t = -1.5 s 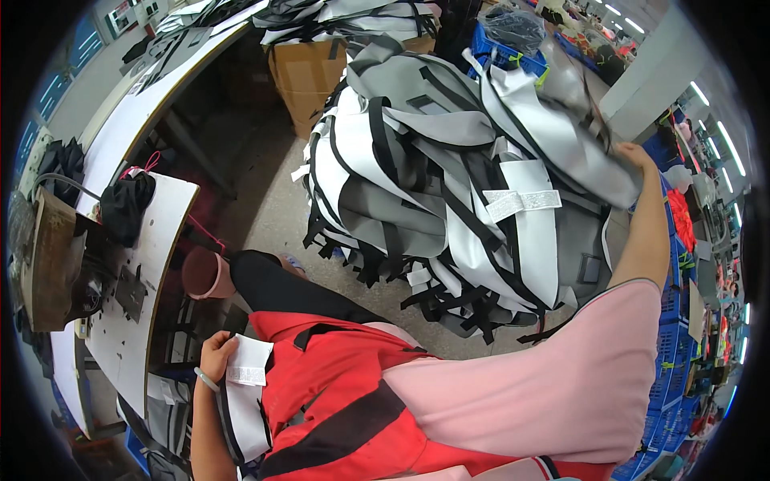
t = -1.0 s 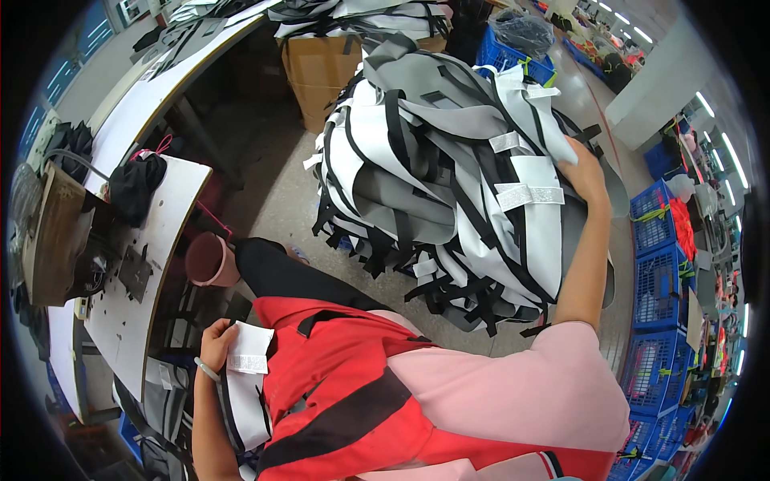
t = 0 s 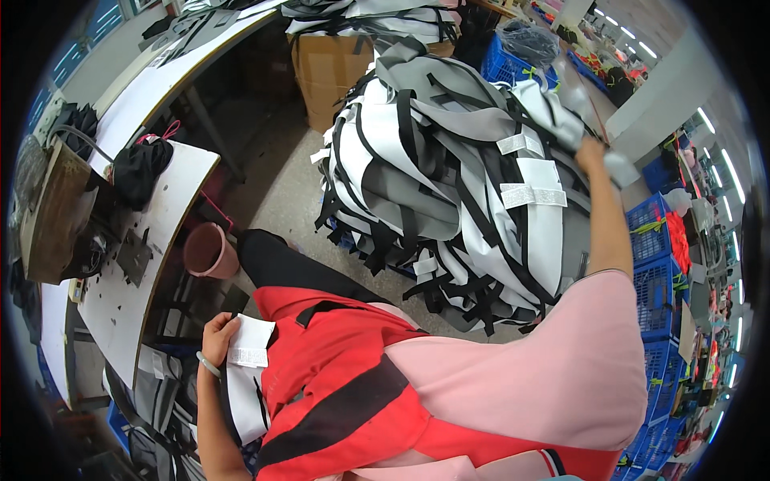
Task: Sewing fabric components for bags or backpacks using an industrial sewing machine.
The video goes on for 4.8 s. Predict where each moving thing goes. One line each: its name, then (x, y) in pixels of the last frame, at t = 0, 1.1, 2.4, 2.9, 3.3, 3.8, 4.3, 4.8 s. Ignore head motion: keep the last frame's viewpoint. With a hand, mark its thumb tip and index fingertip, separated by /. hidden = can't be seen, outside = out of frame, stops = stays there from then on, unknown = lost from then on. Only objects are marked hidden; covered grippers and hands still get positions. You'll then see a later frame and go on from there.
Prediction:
grey and white bag panel with black trim: (245, 385) (234, 403) (223, 362) (198, 292) (167, 266) (168, 257) (168, 253) (193, 248)
grey and white bag panel with black trim: hidden (133, 404) (135, 472) (117, 391) (118, 348) (128, 333) (128, 327) (119, 349)
left hand: (237, 321)/(239, 322) (210, 347)/(211, 344) (208, 348)/(210, 343) (165, 301)/(173, 298) (124, 268)/(131, 265) (120, 254)/(126, 255) (114, 249)/(121, 249) (128, 275)/(132, 266)
right hand: (581, 150)/(581, 144) (254, 406)/(221, 402) (194, 325)/(207, 306) (174, 285)/(183, 281) (129, 252)/(141, 247) (124, 241)/(137, 238) (119, 237)/(128, 232) (156, 236)/(152, 232)

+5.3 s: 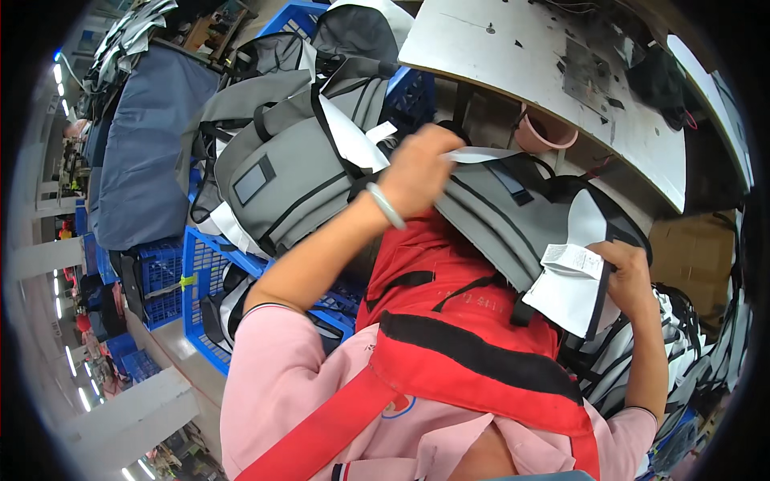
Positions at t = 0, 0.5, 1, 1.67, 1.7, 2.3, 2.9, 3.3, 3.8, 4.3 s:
grey and white bag panel with black trim: (614, 234) (616, 307) (617, 301) (600, 266) (601, 263) (691, 267) (631, 309) (660, 241) (656, 197) (658, 182)
grey and white bag panel with black trim: (511, 216) (521, 220) (514, 218) (496, 201) (496, 201) (614, 195) (608, 243) (605, 218) (595, 183) (594, 171)
grey and white bag panel with black trim: (283, 168) (283, 168) (283, 168) (293, 203) (297, 204) (391, 301) (431, 237) (464, 174) (467, 150) (478, 136)
left hand: (451, 162)/(457, 147) (344, 130)/(387, 171) (412, 165)/(411, 160) (374, 220)/(368, 207) (381, 212)/(375, 202) (566, 373)/(586, 367) (599, 207)/(593, 201) (623, 105)/(619, 109) (606, 69)/(601, 73) (604, 53)/(601, 54)
right hand: (606, 267)/(591, 252) (626, 261)/(618, 247) (620, 269)/(611, 251) (622, 257)/(623, 263) (622, 256)/(625, 263) (583, 373)/(621, 321) (628, 234)/(630, 233) (653, 144)/(648, 152) (642, 102)/(640, 114) (637, 86)/(634, 97)

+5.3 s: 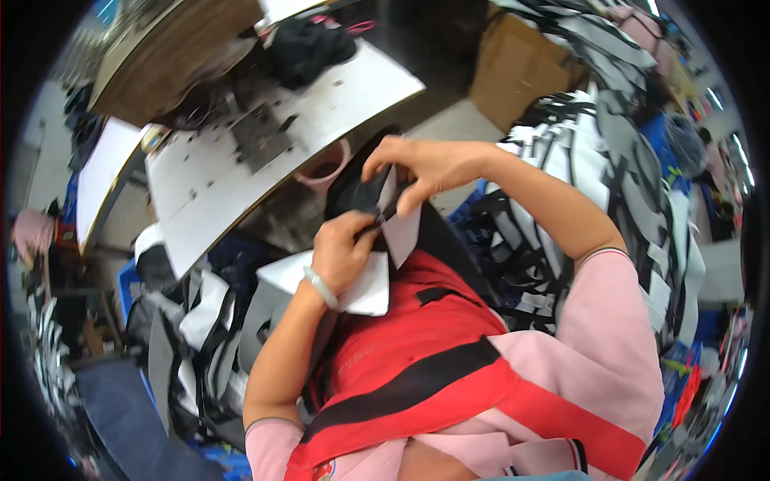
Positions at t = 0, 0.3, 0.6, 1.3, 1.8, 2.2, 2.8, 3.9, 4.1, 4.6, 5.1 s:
grey and white bag panel with black trim: (379, 198) (395, 201) (509, 79) (652, 152) hidden hidden hidden hidden hidden hidden hidden
grey and white bag panel with black trim: (295, 313) (308, 321) (295, 312) (285, 309) (277, 333) (272, 335) (303, 308) (322, 322) (338, 367) (366, 234) (349, 261)
grey and white bag panel with black trim: hidden hidden hidden hidden (224, 455) (224, 455) (224, 455) (242, 468) outside (234, 476) (321, 318)
left hand: (374, 232)/(373, 224) (379, 240)/(380, 230) (315, 226)/(317, 214) (368, 241)/(369, 237) (340, 269)/(337, 255) (250, 361)/(230, 356) (424, 293)/(429, 283) (270, 379)/(265, 370) (280, 415)/(281, 404) (350, 329)/(354, 304) (565, 302)/(566, 268)
right hand: (404, 210)/(371, 179) (428, 204)/(426, 190) (650, 46)/(661, 41) (696, 207)/(703, 214) (410, 222)/(379, 199) (331, 347)/(295, 344) (278, 224)/(278, 218) (287, 366)/(275, 352) (327, 397)/(303, 382) (382, 239)/(354, 240) (556, 126)/(531, 109)

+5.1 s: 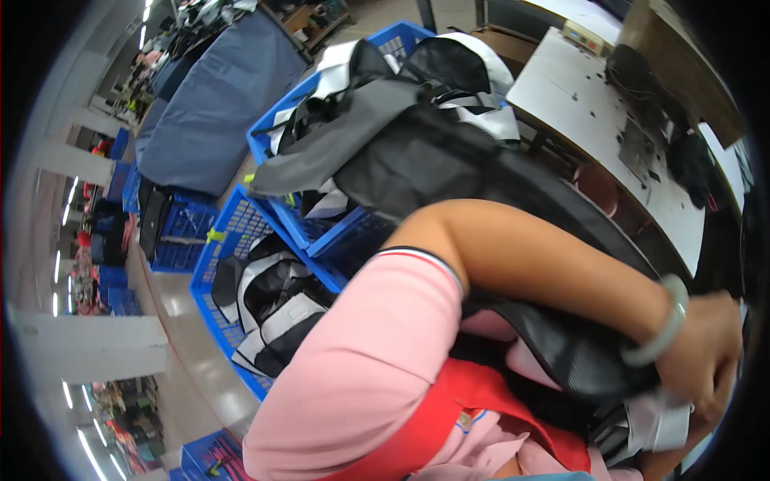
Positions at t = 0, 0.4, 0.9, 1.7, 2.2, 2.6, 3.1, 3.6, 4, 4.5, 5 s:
grey and white bag panel with black trim: (616, 274) (602, 270) (582, 264) (562, 265) (558, 264) (559, 263) (591, 280) (613, 292) (627, 300) (605, 302) (622, 309)
grey and white bag panel with black trim: (529, 259) (473, 266) (466, 254) (439, 263) (436, 266) (440, 264) (453, 246) (466, 215) (485, 224) (471, 243) (407, 275)
long grey fabric strip: (337, 138) (337, 138) (331, 160) (170, 254) (274, 247) (272, 249) (257, 258) stops
left hand: (695, 403)/(699, 397) (663, 317)/(664, 315) (391, 166)/(366, 121) (148, 288)/(138, 290) (295, 305)/(290, 302) (297, 303)/(279, 294) (307, 203)/(296, 186) (594, 346)/(598, 345) (583, 344)/(588, 325) (580, 296)/(583, 281) (608, 269)/(601, 263)
right hand: (682, 383)/(688, 359) (625, 277)/(624, 261) (634, 373)/(614, 344) (609, 358)/(590, 330) (599, 351)/(587, 329) (598, 342)/(589, 322) (582, 316)/(575, 300) (572, 350)/(565, 331) (576, 327)/(570, 307) (613, 321)/(593, 288) (632, 309)/(636, 241)

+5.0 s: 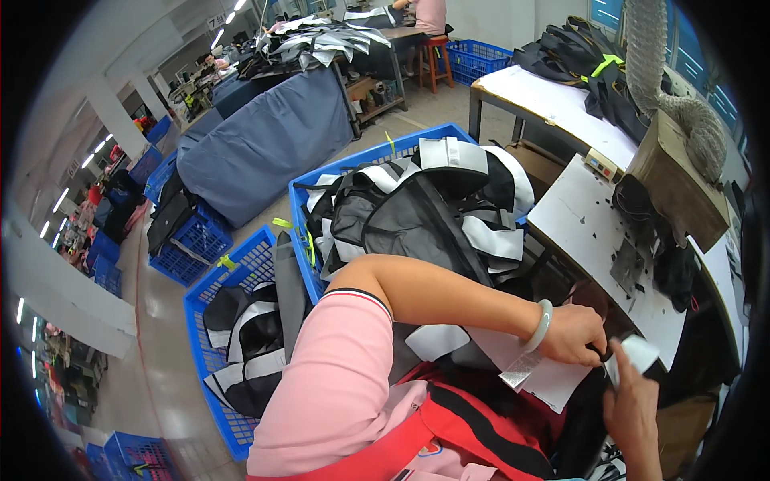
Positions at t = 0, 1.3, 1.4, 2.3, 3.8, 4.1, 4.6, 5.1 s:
grey and white bag panel with black trim: (602, 397) (618, 375) (623, 368) (621, 362) (612, 415) (608, 431) (626, 396) (633, 377)
grey and white bag panel with black trim: (463, 325) (560, 297) (563, 293) (560, 282) (585, 319) (612, 360) (612, 351) (613, 341)
grey and white bag panel with black trim: hidden (490, 212) (490, 212) (490, 212) (455, 251) (568, 284) (580, 322) (583, 300)
left hand: (593, 362)/(588, 358) (636, 275)/(632, 274) (638, 269)/(633, 268) (638, 242)/(634, 242) (514, 299)/(492, 300) (586, 370)/(566, 364) (613, 302)/(627, 304) (636, 273)/(633, 269)
right hand: (611, 399)/(620, 342) (648, 296)/(647, 298) (650, 288)/(652, 293) (665, 275)/(664, 275) (631, 390)/(650, 360) (603, 417)/(614, 404) (637, 361)/(643, 351) (650, 317)/(652, 312)

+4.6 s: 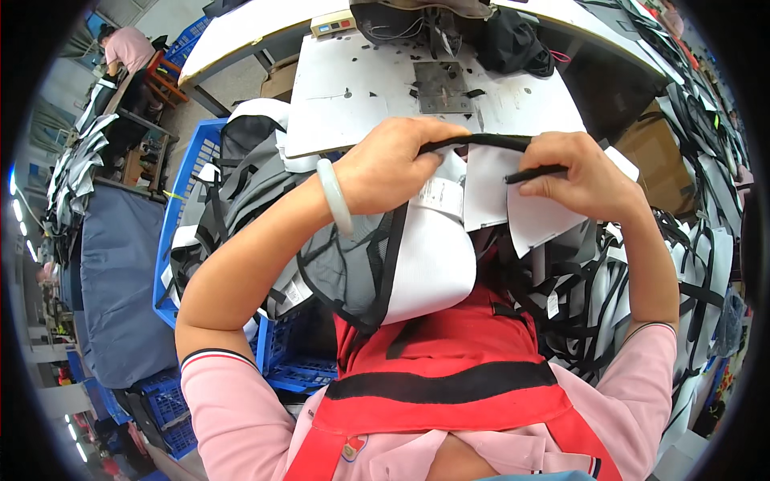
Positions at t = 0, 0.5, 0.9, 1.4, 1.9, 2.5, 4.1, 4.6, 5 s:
grey and white bag panel with black trim: (553, 247) (547, 198) (535, 186) (538, 178) (535, 176) (539, 181) (664, 360) (654, 351) (674, 333)
grey and white bag panel with black trim: (487, 210) (485, 182) (476, 177) (473, 185) (467, 179) (469, 179) (690, 277) (691, 272) (699, 264)
grey and white bag panel with black trim: (385, 259) (396, 190) (393, 175) (394, 168) (389, 166) (381, 166) (380, 271) (378, 269) (384, 266)
left hand: (435, 158)/(459, 141) (447, 91)/(443, 87) (436, 79)/(432, 74) (435, 70)/(433, 65) (433, 68)/(434, 65) (434, 66)/(435, 62) (442, 241)/(449, 238) stops
right hand: (532, 196)/(532, 176) (510, 121)/(509, 111) (496, 103)/(494, 90) (496, 91)/(494, 78) (492, 91)/(491, 76) (493, 86)/(493, 74) (695, 411)/(691, 422) (691, 322)/(707, 306) (710, 309)/(719, 296)

